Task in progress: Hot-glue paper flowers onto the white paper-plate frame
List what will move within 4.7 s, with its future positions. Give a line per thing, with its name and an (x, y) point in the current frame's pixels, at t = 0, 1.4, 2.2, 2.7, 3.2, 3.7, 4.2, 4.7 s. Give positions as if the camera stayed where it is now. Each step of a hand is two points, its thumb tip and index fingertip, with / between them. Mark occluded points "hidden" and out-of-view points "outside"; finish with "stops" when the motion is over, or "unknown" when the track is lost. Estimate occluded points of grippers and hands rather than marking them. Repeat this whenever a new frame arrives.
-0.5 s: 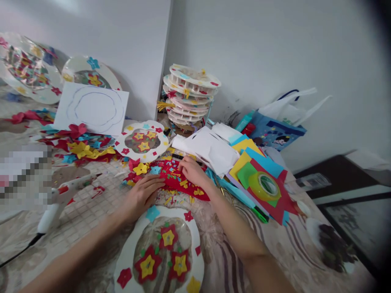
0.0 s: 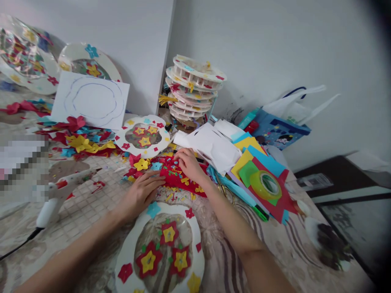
right hand: (181, 161)/(173, 162) (178, 162)/(177, 165) (183, 160)/(178, 161) (184, 160)/(179, 159) (184, 160)/(179, 161) (185, 160)/(181, 161) (182, 164)/(179, 165) (183, 162)/(180, 162)

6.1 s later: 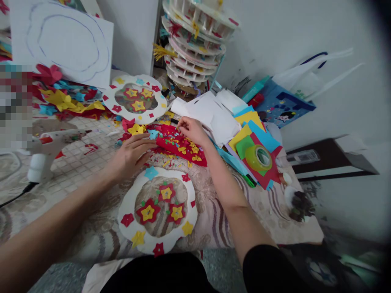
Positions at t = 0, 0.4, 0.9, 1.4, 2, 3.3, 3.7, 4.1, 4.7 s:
left hand: (150, 153)/(158, 148) (149, 153)/(158, 146) (149, 153)/(157, 144) (148, 153)/(157, 145) (161, 140)/(163, 135) (165, 136)/(166, 137) (89, 182)/(92, 175) (11, 201)/outside (49, 167)/(43, 162)
right hand: (182, 129)/(178, 129) (182, 131)/(177, 132) (179, 134)/(175, 135) (179, 133)/(176, 134) (179, 132)/(176, 134) (174, 135)/(171, 136) (166, 143)/(163, 145) (172, 172)/(165, 173) (173, 175)/(167, 178)

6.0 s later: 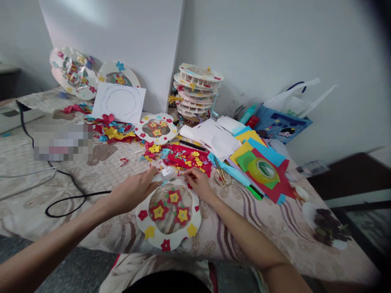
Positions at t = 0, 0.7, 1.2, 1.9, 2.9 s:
white hot glue gun: (164, 175) (147, 168) (128, 165) (108, 162) (104, 157)
left hand: (159, 182)/(159, 177) (147, 178)/(141, 178) (128, 176)/(126, 176) (109, 172)/(111, 173) (109, 166)/(104, 166)
right hand: (187, 176)/(184, 177) (181, 182)/(177, 183) (179, 182)/(177, 183) (183, 187)/(174, 182) (191, 180)/(183, 174)

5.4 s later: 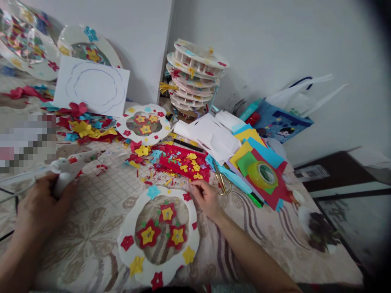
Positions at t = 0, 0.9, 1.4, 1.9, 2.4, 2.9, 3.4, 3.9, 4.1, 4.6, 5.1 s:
right hand: (194, 188)/(190, 187) (193, 188)/(189, 188) (192, 182)/(188, 181) (174, 157)/(165, 157) (175, 153)/(169, 154) (172, 147)/(170, 149) (168, 149)/(163, 149) (167, 150)/(159, 152) (167, 148)/(158, 146) (172, 146)/(165, 147) (171, 148)/(169, 151)

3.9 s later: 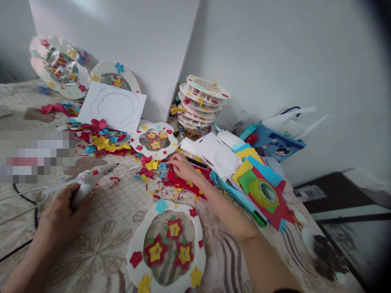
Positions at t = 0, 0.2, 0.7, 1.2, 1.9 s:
right hand: (175, 165)/(168, 166) (175, 163)/(167, 161) (179, 161)/(173, 162) (178, 163)/(176, 166) (177, 164)/(175, 166)

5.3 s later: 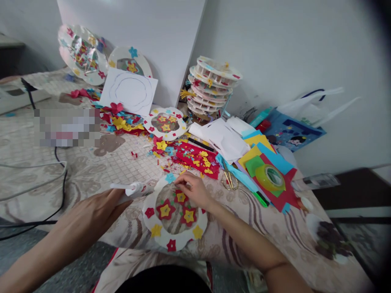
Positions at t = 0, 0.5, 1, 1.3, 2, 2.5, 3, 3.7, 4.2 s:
white hot glue gun: hidden (140, 190) (132, 190) (112, 187) (98, 179) (97, 179) (99, 178) (101, 177) hidden
right hand: (178, 184)/(175, 187) (171, 183)/(169, 185) (162, 186)/(162, 188) (157, 188)/(156, 191) (163, 188)/(155, 190) (164, 189)/(157, 193) (165, 189)/(156, 193) (165, 190)/(156, 193) (160, 192)/(156, 190)

